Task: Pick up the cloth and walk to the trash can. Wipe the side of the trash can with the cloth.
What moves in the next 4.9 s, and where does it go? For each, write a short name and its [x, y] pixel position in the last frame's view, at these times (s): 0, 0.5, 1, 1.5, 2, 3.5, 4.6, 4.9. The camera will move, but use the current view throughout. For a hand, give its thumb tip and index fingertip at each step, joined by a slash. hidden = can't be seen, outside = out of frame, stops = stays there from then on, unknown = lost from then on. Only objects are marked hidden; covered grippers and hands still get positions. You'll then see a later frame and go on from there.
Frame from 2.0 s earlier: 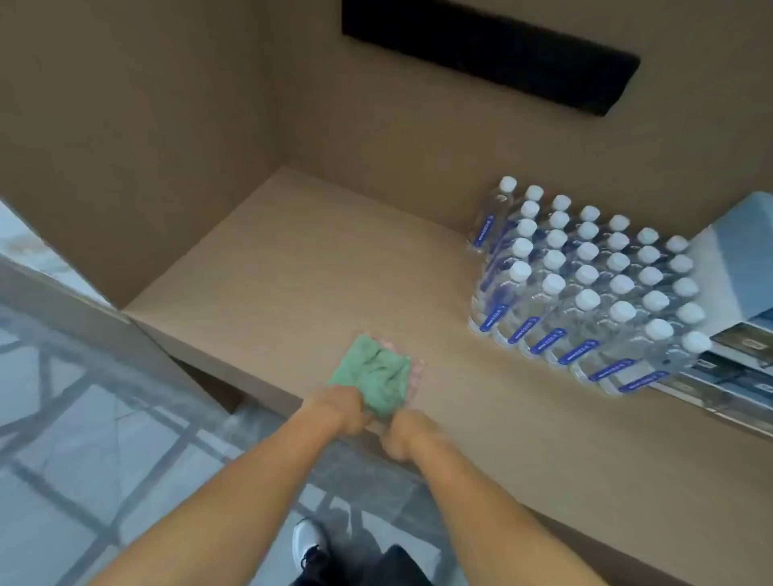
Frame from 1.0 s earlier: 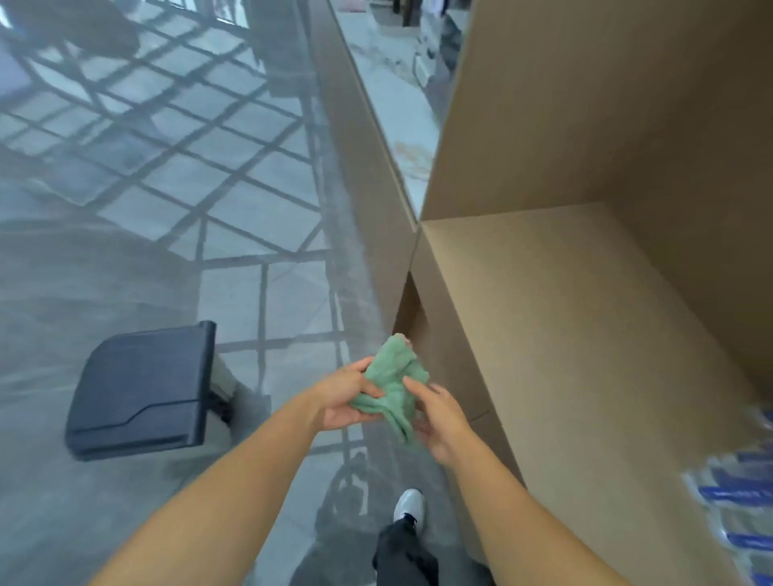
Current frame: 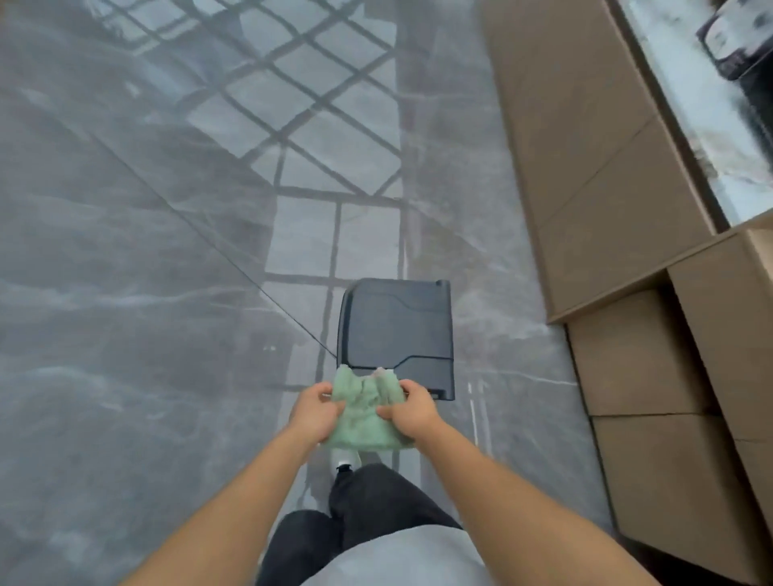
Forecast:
green and pink cloth: [365, 408] [315, 338] [317, 431] [361, 424] [345, 416] [393, 390] [394, 391] [352, 390]
left hand: [340, 408]/[347, 401] [306, 329]/[313, 331] [318, 413]/[322, 417] [359, 419]/[360, 425] [341, 411]/[343, 416] [381, 388]/[404, 383] stops
right hand: [379, 412]/[385, 395] [321, 362]/[337, 362] [310, 452]/[345, 457] [355, 421]/[365, 415] [352, 419]/[365, 403] [403, 395]/[416, 395] [408, 393]/[424, 392] [374, 393]/[383, 393]

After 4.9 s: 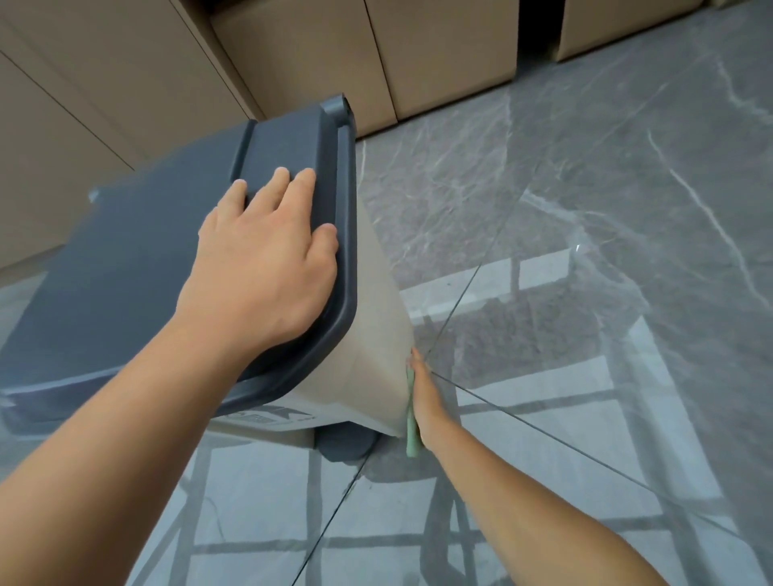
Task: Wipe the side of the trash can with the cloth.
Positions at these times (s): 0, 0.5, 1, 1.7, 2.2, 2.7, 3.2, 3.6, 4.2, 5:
green and pink cloth: [411, 411] [364, 354] [393, 400] [384, 349] [477, 167] [441, 389] [448, 372] [449, 377] [445, 443] [467, 255]
white pedal trash can with gray lid: [217, 296] [217, 296] [217, 296] [257, 301] [300, 276] [325, 286] [322, 268] stops
left hand: [323, 217]/[305, 164] [321, 217]/[305, 177] [323, 293]/[294, 233] [45, 349]/[43, 352] [428, 445]/[241, 377] [470, 218]/[438, 172] [422, 194]/[448, 167] [422, 192]/[444, 173] [422, 188]/[445, 172] [477, 191]/[450, 163]
right hand: [407, 358]/[407, 347] [353, 353]/[364, 296] [396, 342]/[395, 316] [372, 250]/[348, 275] [475, 99]/[443, 136] [471, 296]/[461, 266] [463, 357]/[473, 311] [456, 360]/[462, 304] [467, 386]/[460, 365] [476, 245]/[479, 228]

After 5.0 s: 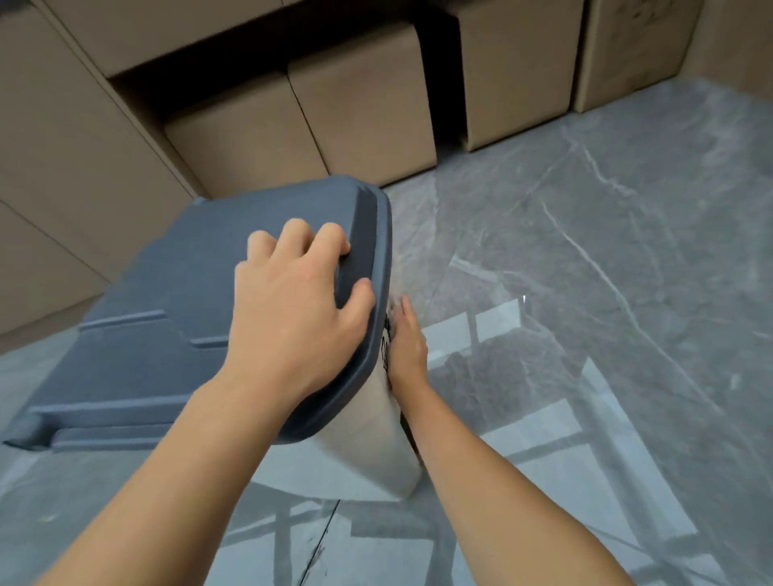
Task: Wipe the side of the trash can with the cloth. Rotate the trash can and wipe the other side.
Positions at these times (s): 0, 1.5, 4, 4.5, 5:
green and pink cloth: [393, 317] [496, 286] [417, 341] [396, 338] [371, 334]
white pedal trash can with gray lid: [248, 338] [248, 338] [309, 304] [311, 288] [311, 290]
left hand: [362, 274]/[342, 253] [318, 261]/[321, 254] [313, 232]/[312, 197] [347, 200]/[335, 183] [348, 207]/[336, 183]
right hand: [397, 307]/[402, 292] [512, 257]/[476, 235] [385, 352]/[407, 335] unknown

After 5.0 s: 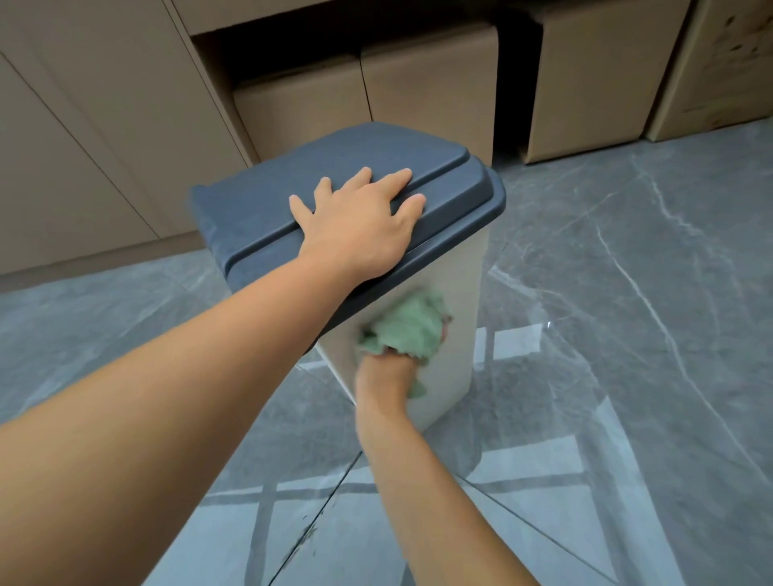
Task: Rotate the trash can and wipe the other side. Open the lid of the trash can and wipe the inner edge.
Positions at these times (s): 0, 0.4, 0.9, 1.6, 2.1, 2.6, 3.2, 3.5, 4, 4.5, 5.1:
green and pink cloth: [408, 330] [407, 398] [445, 379] [434, 388] [445, 337] [377, 291] [496, 223] [541, 181] [521, 299] [469, 296] [464, 295]
white pedal trash can with gray lid: [362, 272] [360, 272] [360, 272] [360, 272] [363, 277] [340, 276] [334, 271] [350, 267] [363, 270] stops
left hand: [418, 193]/[407, 168] [414, 194]/[405, 170] [413, 193]/[404, 169] [412, 191]/[402, 171] [215, 196]/[186, 202] [224, 210]/[229, 228] [250, 237]/[240, 262] [306, 252]/[301, 297] [443, 357]/[453, 337] [392, 300]/[380, 212] [400, 223]/[409, 198]
right hand: [372, 341]/[382, 328] [326, 460]/[355, 429] [463, 346]/[447, 342] [420, 384]/[416, 370] [485, 292]/[456, 317] [372, 243]/[387, 274] [467, 210]/[473, 194] [523, 177]/[518, 166] [509, 291]/[504, 274] [481, 271]/[469, 267] [461, 274]/[474, 269]

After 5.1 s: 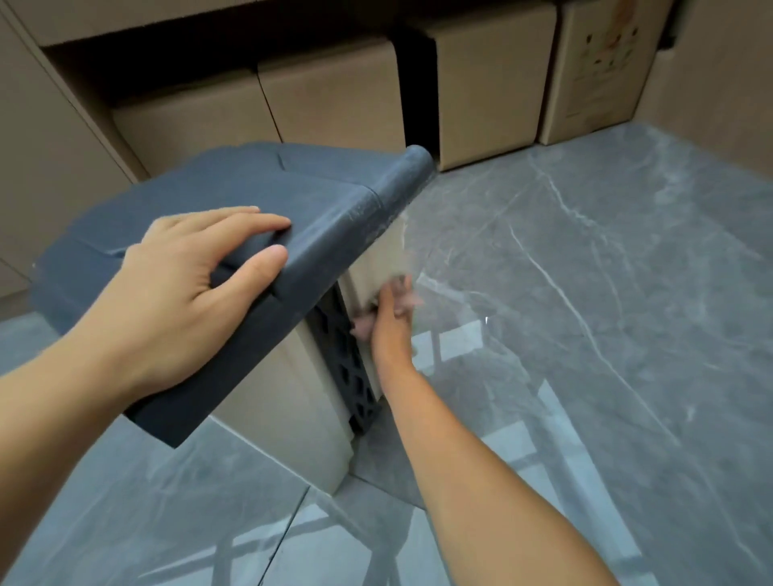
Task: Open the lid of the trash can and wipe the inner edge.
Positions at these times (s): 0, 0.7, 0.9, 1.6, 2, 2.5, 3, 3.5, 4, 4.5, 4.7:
green and pink cloth: [386, 308] [382, 315] [382, 349] [395, 347] [376, 317] [348, 369] [336, 375] [332, 453] [298, 351] [330, 406] [309, 352]
left hand: [273, 245]/[289, 215] [276, 238]/[297, 211] [274, 235]/[294, 207] stops
right hand: [378, 287]/[394, 280] [400, 283]/[394, 278] [397, 320]/[374, 328] [373, 357]/[368, 358] [364, 305]/[351, 308] [329, 382]/[349, 362] [327, 380]/[319, 369] [309, 448]/[303, 440] [268, 363]/[272, 331] [313, 410]/[303, 406] [295, 357]/[275, 341]

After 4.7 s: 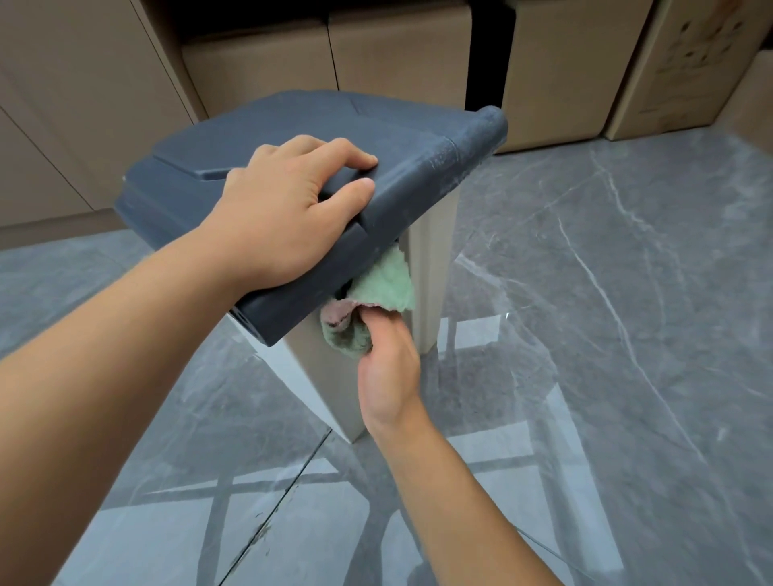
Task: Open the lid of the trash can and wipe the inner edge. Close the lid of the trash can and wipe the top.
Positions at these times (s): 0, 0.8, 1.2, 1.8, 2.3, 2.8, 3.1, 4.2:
green and pink cloth: [368, 300] [430, 266] [393, 213] [103, 436] outside hidden hidden outside
white pedal trash can with gray lid: [326, 242] [306, 237] [296, 240] [189, 294] [140, 219] stops
left hand: [368, 171]/[377, 155] [377, 279]/[373, 155] [291, 295]/[333, 153] outside/[65, 281] outside unknown
right hand: [355, 302]/[338, 285] [481, 191]/[405, 198] [383, 150]/[365, 163] [106, 370]/[51, 394] outside unknown

